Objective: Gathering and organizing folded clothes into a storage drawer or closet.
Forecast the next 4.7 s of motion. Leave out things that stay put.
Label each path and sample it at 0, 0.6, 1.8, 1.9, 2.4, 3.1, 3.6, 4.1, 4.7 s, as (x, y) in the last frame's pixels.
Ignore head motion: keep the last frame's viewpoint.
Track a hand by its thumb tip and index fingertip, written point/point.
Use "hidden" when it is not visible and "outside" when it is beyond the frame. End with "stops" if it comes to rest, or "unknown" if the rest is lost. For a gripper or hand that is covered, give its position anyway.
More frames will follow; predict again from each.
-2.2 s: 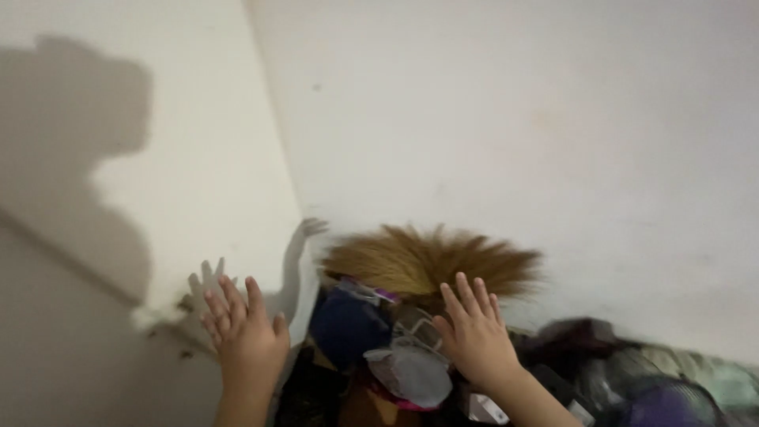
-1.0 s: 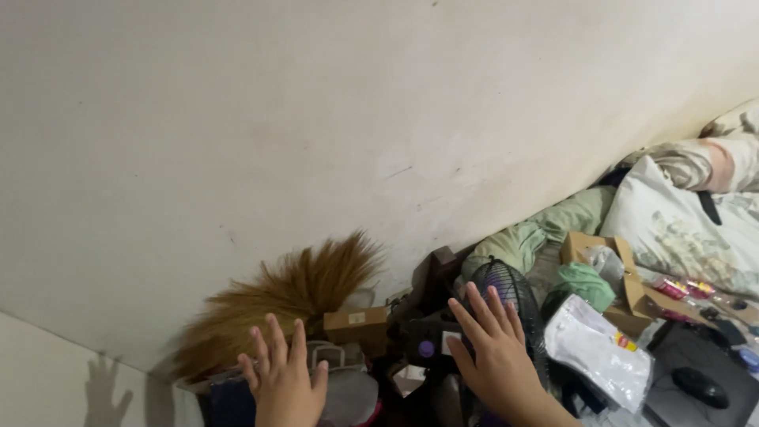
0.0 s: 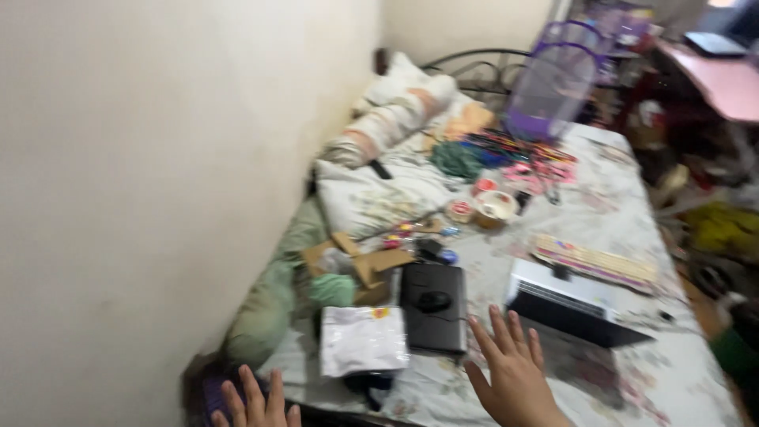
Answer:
left hand: (294, 404)/(277, 367) (420, 372)/(393, 330) (517, 375)/(481, 333) (545, 374)/(508, 329) (607, 352)/(580, 304) (692, 361)/(686, 313) outside outside outside
right hand: (468, 364)/(471, 315) (547, 337)/(541, 293) (635, 348)/(628, 304) (658, 347)/(648, 302) (715, 350)/(710, 307) outside outside outside outside

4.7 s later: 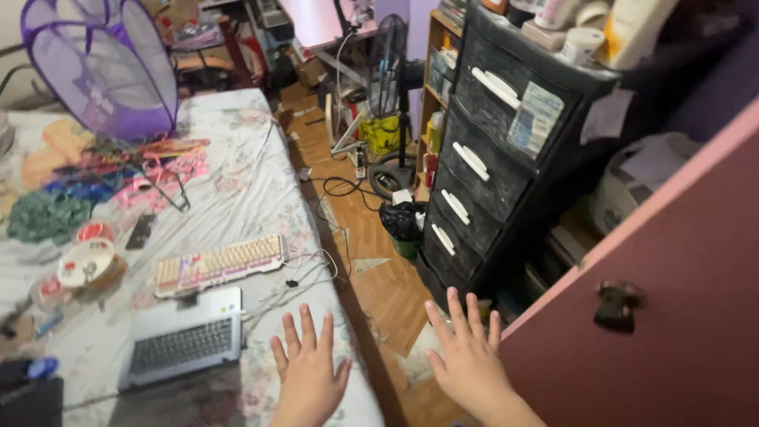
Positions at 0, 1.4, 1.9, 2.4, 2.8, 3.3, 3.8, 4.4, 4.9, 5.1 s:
purple mesh pop-up laundry hamper: (104, 66) (104, 66) (104, 66) (104, 66) (104, 66) (104, 66) (104, 66) (109, 61) (142, 78) (144, 79)
left hand: (348, 362)/(326, 311) (289, 209)/(259, 186) (269, 147)/(240, 130) (254, 88)/(227, 75) (224, 71)/(199, 62) (189, 34)/(164, 22) (167, 34)/(141, 27) (134, 32)/(134, 39) (117, 48)/(120, 53) (154, 75)/(155, 83)
right hand: (428, 352)/(427, 298) (343, 173)/(334, 139) (329, 104)/(322, 76) (295, 51)/(285, 29) (263, 34)/(255, 16) (216, 26)/(209, 13) (181, 22)/(171, 10) (151, 3)/(150, 4) (174, 22)/(175, 28) (172, 21)/(172, 27)

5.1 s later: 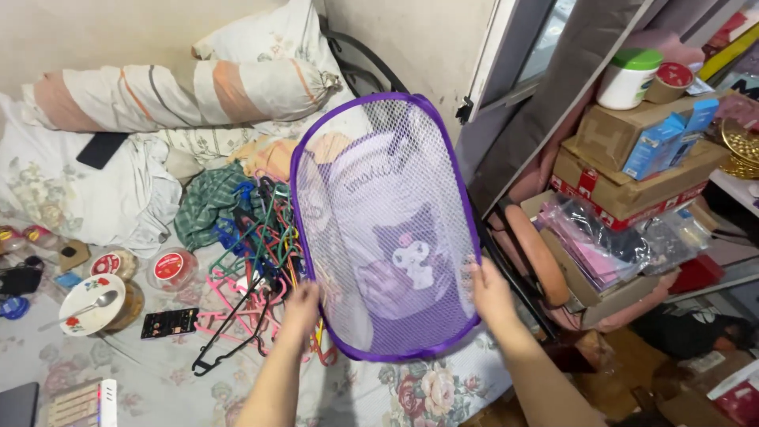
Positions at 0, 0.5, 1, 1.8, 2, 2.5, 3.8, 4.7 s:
purple mesh pop-up laundry hamper: (385, 228) (383, 223) (386, 247) (398, 287) (394, 263) (376, 252) (358, 312) (358, 312)
left hand: (316, 286)/(316, 286) (381, 306)/(379, 290) (441, 360)/(436, 301) (339, 301)/(323, 297) (329, 294)/(325, 284) (314, 291)/(327, 273) (304, 314)/(273, 287) (304, 333)/(278, 291)
right hand: (472, 267)/(469, 261) (425, 278)/(425, 274) (446, 255)/(403, 259) (437, 281)/(423, 263) (457, 267)/(441, 252) (463, 269)/(458, 257) (429, 289)/(436, 250) (433, 309)/(441, 264)

